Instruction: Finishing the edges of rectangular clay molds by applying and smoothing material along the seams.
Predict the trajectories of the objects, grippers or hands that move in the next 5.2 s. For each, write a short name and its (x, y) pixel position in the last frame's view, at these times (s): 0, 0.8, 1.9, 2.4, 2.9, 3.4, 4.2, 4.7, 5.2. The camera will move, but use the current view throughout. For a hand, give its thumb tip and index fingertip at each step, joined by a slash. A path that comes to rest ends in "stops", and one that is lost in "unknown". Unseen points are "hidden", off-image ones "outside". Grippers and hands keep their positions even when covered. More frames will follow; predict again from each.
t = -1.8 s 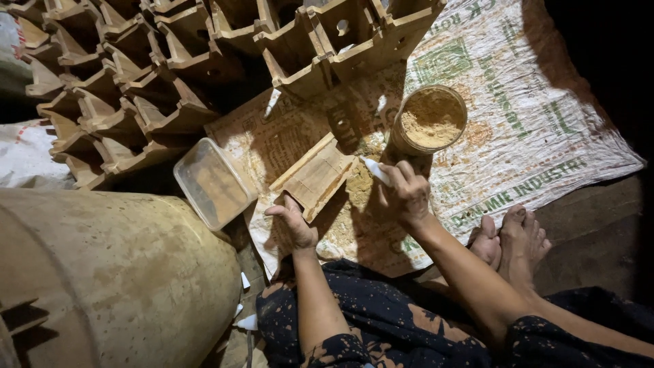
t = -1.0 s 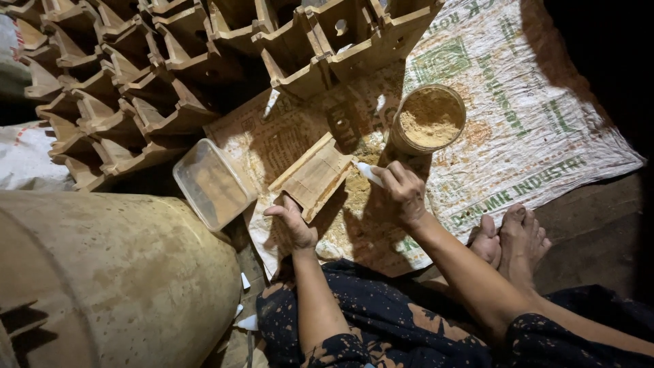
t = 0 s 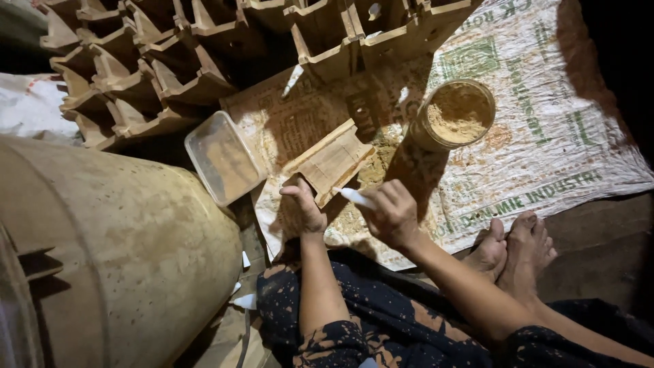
rectangular tan mold with raised edges: (330, 163) (332, 164) (332, 164) (335, 164) (339, 163) (341, 170) (345, 161) (326, 160) (334, 164)
small white glue bottle: (359, 198) (354, 205) (353, 207) (569, 127) (525, 155) stops
left hand: (327, 188)/(303, 186) (286, 194)/(305, 205) (312, 186)/(309, 193) (315, 195)/(303, 190) (308, 191)/(304, 199) (335, 198)/(332, 192) (321, 205)/(324, 182) (331, 185)/(323, 186) (336, 186)/(328, 194)
right hand: (361, 200)/(362, 194) (360, 204)/(359, 202) (362, 206)/(361, 202) (547, 124)/(569, 124) (511, 151)/(535, 147) (541, 170)/(579, 152) (398, 152)/(390, 139) (426, 141)/(423, 133) (425, 130)/(458, 129)

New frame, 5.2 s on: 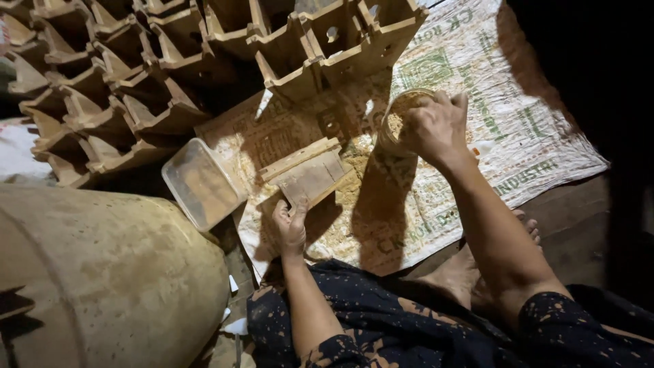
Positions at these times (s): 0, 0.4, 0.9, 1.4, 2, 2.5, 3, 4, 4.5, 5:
rectangular tan mold with raised edges: (308, 175) (309, 176) (321, 181) (323, 183) (324, 183) (326, 181) (322, 181) stops
left hand: (311, 196)/(304, 204) (296, 202)/(293, 211) (312, 198)/(311, 195) (312, 200)/(310, 199) (313, 198)/(311, 206) (313, 198)/(309, 205) (315, 197)/(310, 203) (315, 191)/(313, 199) stops
right hand: (392, 134)/(422, 130) (378, 182)/(371, 175) (370, 191)/(367, 185) (367, 195)/(365, 184) (363, 190)/(366, 182) (409, 129)/(415, 125) (384, 169)/(385, 165) (388, 178)/(364, 189) (397, 181)/(369, 185) (356, 187)/(363, 166)

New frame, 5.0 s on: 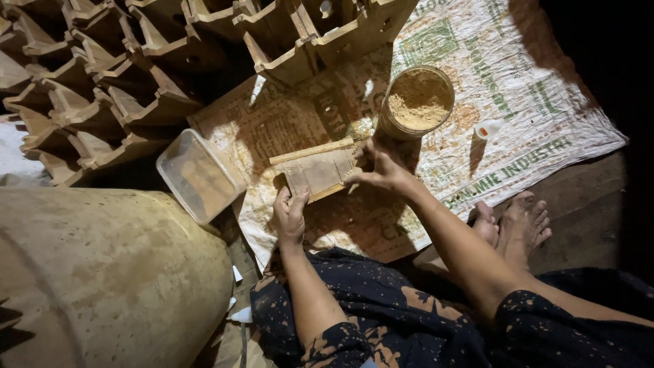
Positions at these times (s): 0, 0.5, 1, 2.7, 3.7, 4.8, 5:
left hand: (307, 185)/(304, 194) (309, 184)/(305, 194) (309, 185)/(306, 195) (329, 204)/(288, 185) (334, 205)/(290, 188) stops
right hand: (354, 177)/(361, 155) (350, 165)/(354, 150) (351, 167)/(354, 152) (410, 117)/(412, 128) (331, 208)/(333, 187) (427, 110)/(427, 111) (426, 113)/(430, 116)

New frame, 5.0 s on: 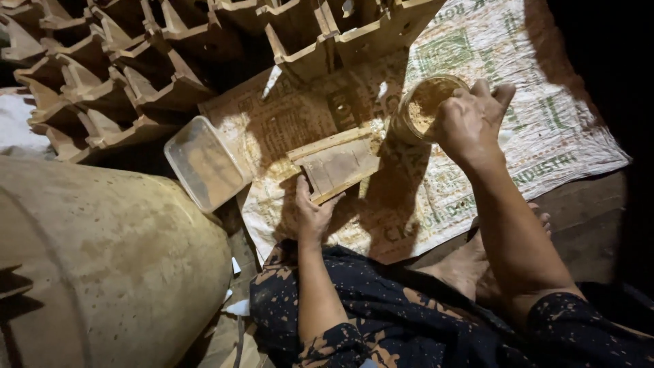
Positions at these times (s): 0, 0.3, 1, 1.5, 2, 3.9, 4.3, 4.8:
rectangular tan mold with raised edges: (334, 165) (336, 163) (335, 162) (335, 161) (336, 160) (340, 159) (345, 159) (345, 156)
left hand: (342, 199)/(301, 180) (340, 202)/(313, 183) (345, 197)/(304, 180) (344, 198)/(301, 182) (338, 200)/(301, 180) (346, 198)/(310, 177) (331, 201)/(315, 177) (332, 196)/(318, 179)
right hand: (442, 118)/(445, 121) (399, 141)/(400, 156) (346, 195)/(346, 180) (362, 184)/(360, 173) (343, 204)/(342, 185) (431, 118)/(435, 118) (344, 191)/(345, 190) (333, 212)/(330, 195)

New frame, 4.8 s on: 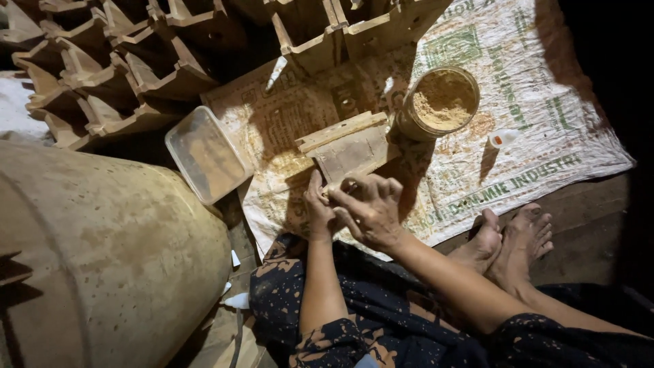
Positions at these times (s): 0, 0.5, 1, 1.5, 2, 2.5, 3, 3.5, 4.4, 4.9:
rectangular tan mold with raised edges: (346, 150) (348, 150) (335, 150) (336, 151) (335, 149) (332, 151) (334, 155) (331, 154) (339, 150) (325, 154)
left hand: (332, 190)/(318, 173) (306, 175)/(320, 179) (334, 190)/(323, 182) (336, 195)/(309, 176) (309, 180)/(324, 188) (339, 192)/(322, 179) (334, 195)/(317, 182) (334, 192)/(313, 177) (322, 186)/(318, 176) (325, 195)/(308, 177)
right hand: (334, 206)/(331, 189) (331, 210)/(325, 191) (341, 193)/(342, 170) (334, 195)/(335, 174) (325, 207)/(323, 188) (350, 186)/(354, 172) (356, 176)/(360, 160) (344, 188)/(348, 174) (327, 208)/(324, 191) (359, 178)/(361, 169)

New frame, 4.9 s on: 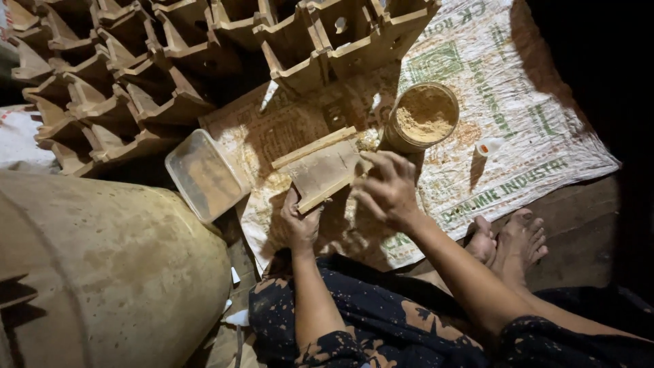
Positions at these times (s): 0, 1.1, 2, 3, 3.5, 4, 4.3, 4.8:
rectangular tan mold with raised edges: (320, 169) (328, 180) (334, 182) (330, 181) stops
left hand: (322, 209)/(304, 192) (324, 212)/(300, 183) (328, 214)/(313, 192) (319, 218)/(299, 193) (315, 216)/(296, 192) (311, 215)/(291, 191) (315, 215)/(293, 192) (321, 213)/(298, 187)
right hand: (352, 190)/(353, 181) (410, 137)/(414, 136) (375, 187)/(378, 175) (372, 178)/(374, 163) (407, 139)/(402, 137) (403, 149)/(407, 148) (375, 183)/(376, 180) (370, 187)/(371, 165)

